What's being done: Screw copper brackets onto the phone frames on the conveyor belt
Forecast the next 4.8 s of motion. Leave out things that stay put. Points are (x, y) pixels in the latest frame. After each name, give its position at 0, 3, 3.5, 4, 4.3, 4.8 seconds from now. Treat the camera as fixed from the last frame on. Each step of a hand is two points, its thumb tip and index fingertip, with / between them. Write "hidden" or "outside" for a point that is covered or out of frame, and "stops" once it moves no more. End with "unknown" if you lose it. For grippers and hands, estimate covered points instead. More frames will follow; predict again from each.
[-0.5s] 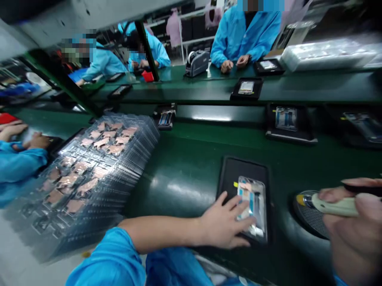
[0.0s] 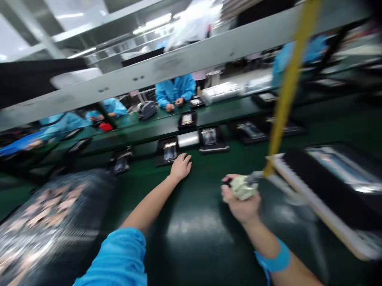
pale green electric screwdriver: (244, 188) (220, 175) stops
black tray with phone frame: (169, 151) (152, 154) stops
copper bracket: hidden (160, 215) (191, 188) (199, 191) (200, 191) (195, 199)
left hand: (189, 162)/(189, 156) (161, 206)/(160, 205) (185, 199)/(186, 190) (190, 204)/(190, 195) (190, 201)/(189, 203) (202, 227)/(203, 216)
right hand: (221, 185)/(224, 181) (176, 238)/(170, 225) (199, 192)/(193, 190) (202, 192)/(202, 190) (201, 195)/(203, 191) (199, 201)/(199, 198)

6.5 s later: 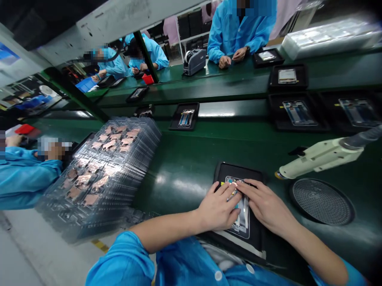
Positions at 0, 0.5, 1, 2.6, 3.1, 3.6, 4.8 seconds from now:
pale green electric screwdriver: (319, 157) (319, 157) (319, 157) outside outside hidden (255, 167)
copper bracket: (235, 185) (236, 189) (229, 183) (250, 185) stops
left hand: (240, 212)/(241, 195) (240, 211)/(240, 196) (231, 198)/(236, 187) (242, 186)/(245, 179) (242, 186)/(245, 180) (246, 189)/(243, 174) (247, 188)/(243, 172)
right hand: (250, 198)/(235, 186) (248, 191)/(235, 186) (245, 191)/(231, 184) (343, 171)/(379, 174) (343, 170)/outside unknown

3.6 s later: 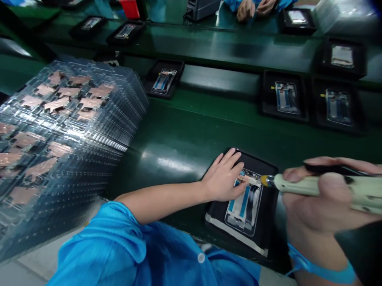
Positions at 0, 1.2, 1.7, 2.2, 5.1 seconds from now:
pale green electric screwdriver: hidden (304, 175) outside outside hidden
taped black tray with phone frame: (244, 203) (244, 203) (249, 206) (204, 122) (186, 70)
copper bracket: (249, 180) (249, 180) (249, 181) (205, 108) (189, 60)
left hand: (247, 183)/(245, 166) (247, 183)/(246, 164) (247, 229)/(249, 192) (192, 148)/(192, 134) outside

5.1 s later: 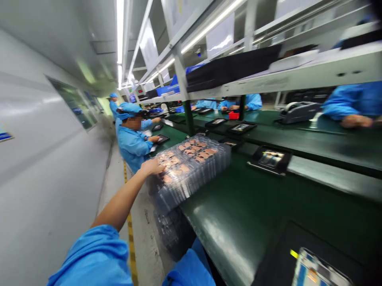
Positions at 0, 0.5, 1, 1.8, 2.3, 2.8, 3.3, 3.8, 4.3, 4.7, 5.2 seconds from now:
copper bracket: hidden hidden hidden outside (355, 284) (357, 271) (369, 271) (350, 280) (337, 281) (332, 282) (328, 285)

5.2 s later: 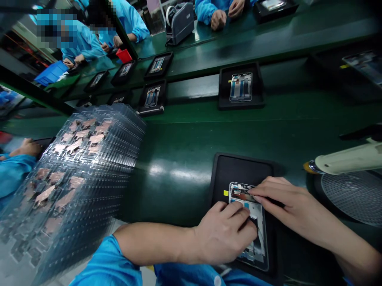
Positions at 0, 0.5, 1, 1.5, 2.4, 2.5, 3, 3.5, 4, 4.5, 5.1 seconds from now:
pale green electric screwdriver: (352, 158) (352, 158) (352, 158) (352, 158) (352, 158) (352, 158) (352, 158) outside hidden hidden outside
copper bracket: (242, 195) (245, 194) (245, 196) (245, 195) (259, 165) stops
left hand: (249, 229)/(248, 223) (255, 235)/(256, 213) (256, 237)/(256, 211) (255, 236)/(256, 211) (239, 199)/(240, 186) (237, 197)/(240, 186) (235, 196)/(239, 181) (249, 166)/(252, 156) (250, 167)/(254, 158) (250, 168)/(254, 158) (286, 205)/(282, 192)
right hand: (256, 196)/(248, 195) (259, 198)/(245, 190) (259, 203)/(240, 190) (256, 207)/(239, 193) (292, 184)/(283, 181) (293, 182)/(281, 178) (322, 187)/(313, 181) (362, 116)/(358, 105) outside outside outside

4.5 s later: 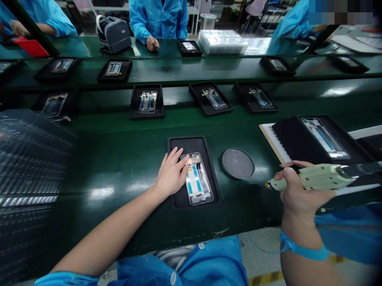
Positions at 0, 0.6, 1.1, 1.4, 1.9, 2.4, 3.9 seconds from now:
pale green electric screwdriver: (315, 177) (250, 158) (241, 162) (239, 163) (240, 163) (241, 164) (203, 160)
left hand: (187, 165)/(189, 157) (207, 185)/(206, 177) (204, 181)/(203, 179) (205, 181)/(202, 181) (204, 181)/(202, 181) (206, 180)/(201, 181) (194, 202)/(191, 178)
right hand: (282, 168)/(290, 164) (231, 157)/(234, 146) (220, 160)/(221, 150) (219, 161)/(221, 151) (219, 161)/(221, 151) (219, 162)/(221, 151) (180, 163)/(185, 151)

